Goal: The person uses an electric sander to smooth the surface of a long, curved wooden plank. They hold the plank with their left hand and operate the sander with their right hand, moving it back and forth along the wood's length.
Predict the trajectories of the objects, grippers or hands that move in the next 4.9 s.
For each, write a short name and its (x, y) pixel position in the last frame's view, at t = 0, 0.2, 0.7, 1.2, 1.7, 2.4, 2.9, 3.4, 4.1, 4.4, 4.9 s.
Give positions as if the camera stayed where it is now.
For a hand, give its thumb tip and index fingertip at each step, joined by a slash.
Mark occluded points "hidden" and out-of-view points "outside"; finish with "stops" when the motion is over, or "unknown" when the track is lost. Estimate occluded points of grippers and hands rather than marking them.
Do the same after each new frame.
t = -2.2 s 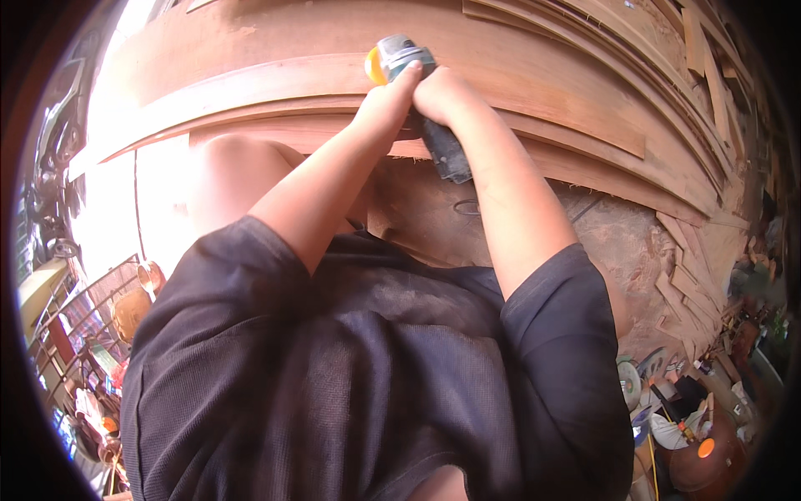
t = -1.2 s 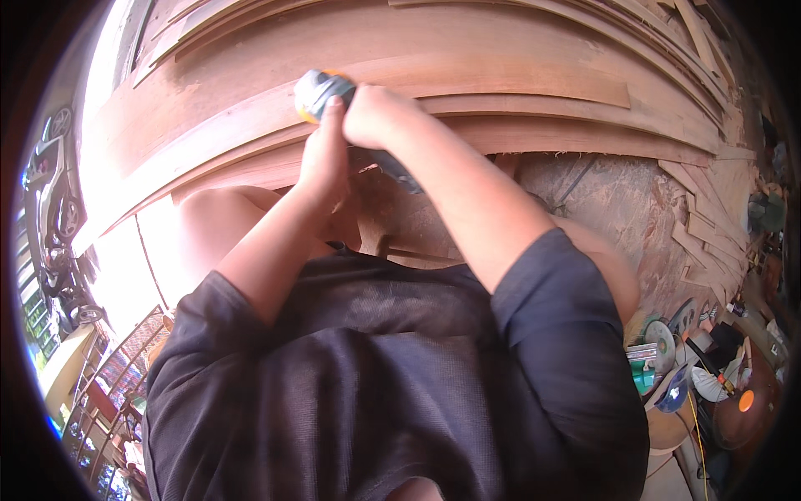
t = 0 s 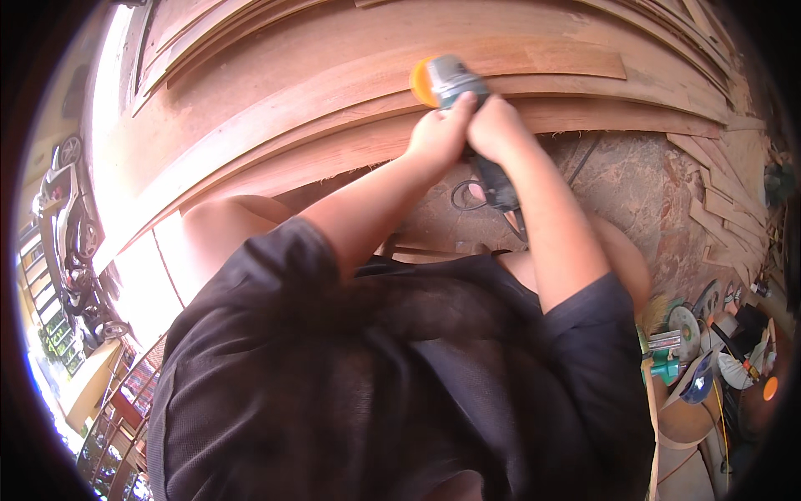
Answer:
teal angle grinder with orange sanding disc: (471, 125) (541, 122) (417, 121) (576, 123) (462, 102) (546, 90) (546, 90) (544, 100) (591, 111) (542, 113) (562, 124)
left hand: (470, 93)/(470, 126) (556, 90)/(535, 111) (397, 91)/(415, 110) (596, 92)/(580, 114) (447, 64)/(464, 93) (550, 53)/(541, 76) (546, 56)/(537, 87) (542, 66)/(539, 92) (604, 81)/(590, 106) (545, 83)/(534, 108) (569, 92)/(556, 115)
right hand: (456, 106)/(479, 111) (534, 96)/(540, 109) (410, 108)/(435, 100) (570, 95)/(573, 110) (456, 86)/(472, 85) (539, 67)/(539, 78) (535, 68)/(542, 78) (524, 76)/(535, 90) (579, 83)/(580, 99) (527, 92)/(535, 105) (552, 100)/(560, 112)

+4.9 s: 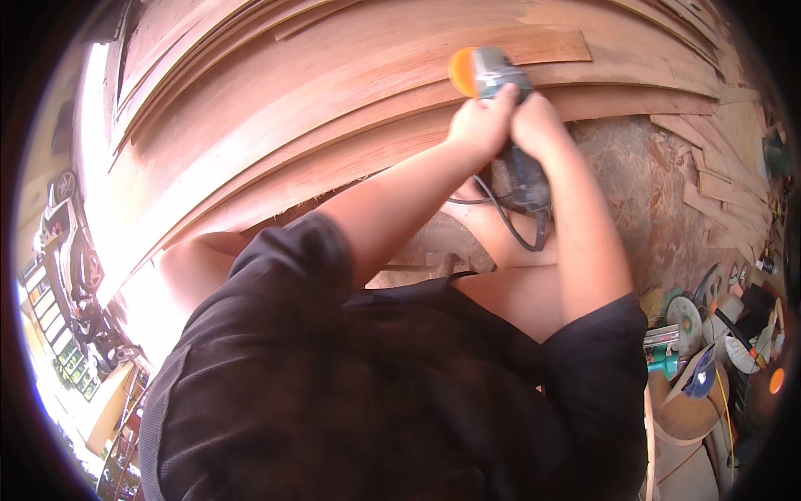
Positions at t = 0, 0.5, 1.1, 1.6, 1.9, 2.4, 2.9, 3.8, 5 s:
teal angle grinder with orange sanding disc: (511, 125) (419, 131) (473, 137) (526, 149) (500, 150) (484, 143) (471, 155) (419, 155) (448, 150)
long smooth wooden plank: (285, 115) (285, 115) (285, 115) (244, 138) (173, 197) (228, 159) (218, 156) (225, 151) (225, 151)
left hand: (511, 89)/(505, 115) (402, 98)/(415, 120) (460, 114)/(442, 106) (322, 120)/(310, 88) (248, 160)/(244, 126) (325, 121)/(302, 88) (279, 135)/(262, 106) (405, 117)/(428, 137) (448, 110)/(451, 133)
right hand: (494, 100)/(510, 111) (389, 113)/(415, 118) (455, 109)/(469, 116) (545, 120)/(530, 114) (512, 111)/(497, 113) (482, 105)/(487, 104) (457, 122)/(465, 119) (397, 135)/(417, 136) (433, 128)/(443, 136)

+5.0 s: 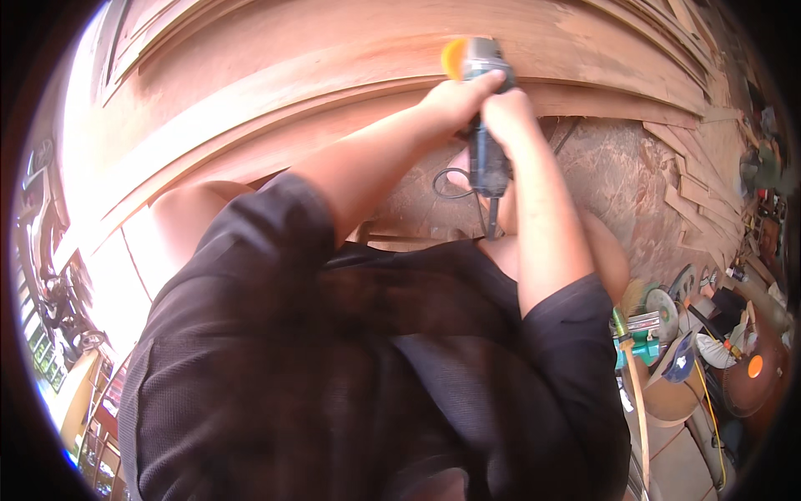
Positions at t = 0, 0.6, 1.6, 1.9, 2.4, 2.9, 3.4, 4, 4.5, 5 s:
teal angle grinder with orange sanding disc: (487, 113) (495, 120) (505, 107) (435, 85) (499, 90) (391, 79) (513, 93) (426, 98) (475, 98) (494, 118)
left hand: (502, 74)/(486, 100) (502, 86)/(487, 112) (517, 67)/(500, 92) (433, 41)/(433, 69) (499, 48)/(488, 77) (374, 42)/(385, 64) (523, 54)/(504, 80) (416, 59)/(422, 83) (479, 55)/(467, 84) (497, 82)/(483, 111)
right hand: (478, 90)/(478, 101) (484, 98)/(492, 103) (495, 78)/(502, 90) (423, 60)/(436, 70) (482, 64)/(489, 74) (380, 60)/(399, 67) (503, 66)/(508, 79) (419, 77)/(434, 82) (463, 72)/(474, 82) (482, 95)/(496, 99)

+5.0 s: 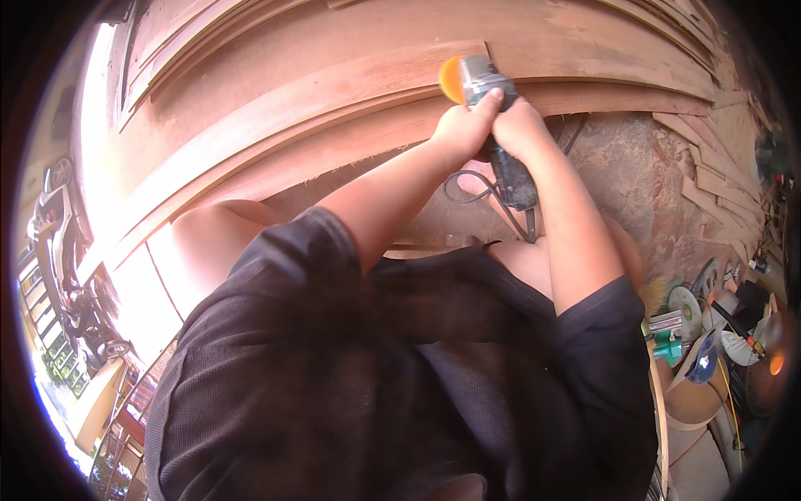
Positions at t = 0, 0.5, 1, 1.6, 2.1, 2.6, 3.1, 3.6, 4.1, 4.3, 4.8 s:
teal angle grinder with orange sanding disc: (497, 128) (421, 122) (510, 125) (434, 129) (481, 108) (462, 104) (439, 96) (505, 100) (350, 124) (360, 129) (561, 134)
long smooth wooden plank: (244, 120) (244, 120) (244, 120) (244, 120) (244, 120) (244, 120) (244, 120) (244, 120) (244, 120) (244, 120) (193, 162)
left hand: (494, 91)/(487, 122) (405, 86)/(410, 115) (513, 91)/(496, 117) (424, 96)/(431, 121) (484, 64)/(474, 95) (450, 72)/(452, 106) (428, 55)/(432, 87) (501, 62)/(490, 93) (327, 98)/(352, 109) (332, 103)/(362, 116) (448, 105)/(424, 85)
right hand: (482, 105)/(498, 108) (407, 105)/(428, 109) (500, 103)/(509, 111) (428, 116)/(449, 109) (468, 83)/(480, 91) (447, 92)/(459, 97) (423, 74)/(437, 84) (488, 76)/(500, 86) (338, 112)/(364, 109) (346, 116)/(372, 112) (570, 106)/(564, 107)

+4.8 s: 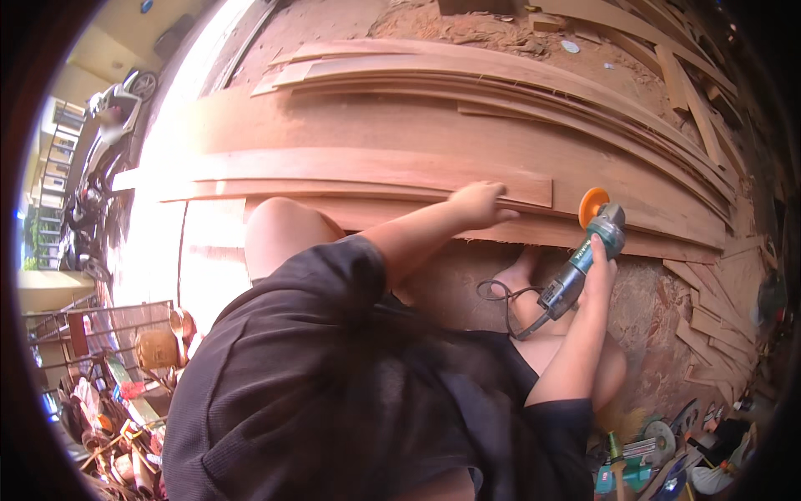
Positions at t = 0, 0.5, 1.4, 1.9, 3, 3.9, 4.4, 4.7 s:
teal angle grinder with orange sanding disc: (584, 257) (647, 263) (659, 283) (655, 277) (656, 299) (660, 295) (661, 302) (662, 295)
long smooth wooden plank: (319, 164) (357, 167) (485, 159) (507, 186) (465, 185) (538, 65) (516, 76) (498, 57)
left hand: (512, 216)/(497, 196) (334, 194)/(344, 147) (406, 166)/(400, 126) (435, 198)/(428, 159) (439, 194)/(450, 172) (515, 78)/(523, 55) (483, 90)/(494, 72) (466, 69)/(462, 54)
right hand: (596, 236)/(591, 237) (678, 259)/(654, 246) (686, 288)/(666, 267) (684, 284)/(665, 264) (686, 306)/(666, 281) (687, 303)/(666, 283) (688, 307)/(668, 286) (690, 301)/(669, 280)

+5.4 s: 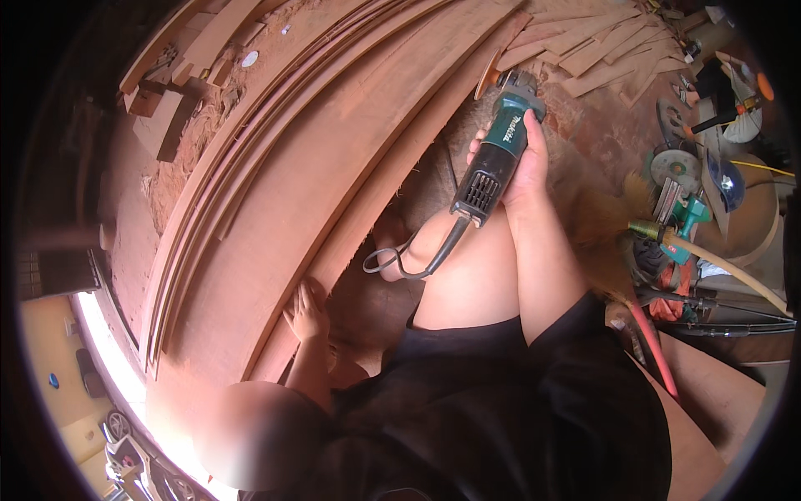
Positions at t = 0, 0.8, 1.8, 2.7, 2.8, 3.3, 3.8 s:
teal angle grinder with orange sanding disc: (499, 144) (500, 142) (484, 140) (478, 134) (474, 132) (465, 134) (457, 129)
long rough-edged wooden plank: (335, 257) (298, 210) (315, 191) (303, 193) (298, 203) (292, 227) (269, 296)
left hand: (312, 302)/(301, 281) (262, 267)/(253, 243) (323, 242)/(290, 213) (339, 194)/(315, 169) (334, 205)/(307, 185) (284, 275)/(273, 259) (319, 243)/(297, 227)
right hand: (533, 111)/(494, 117) (533, 111)/(491, 116) (523, 103)/(476, 115) (512, 94)/(464, 112) (511, 96)/(462, 115) (505, 95)/(456, 108) (491, 86)/(435, 107)

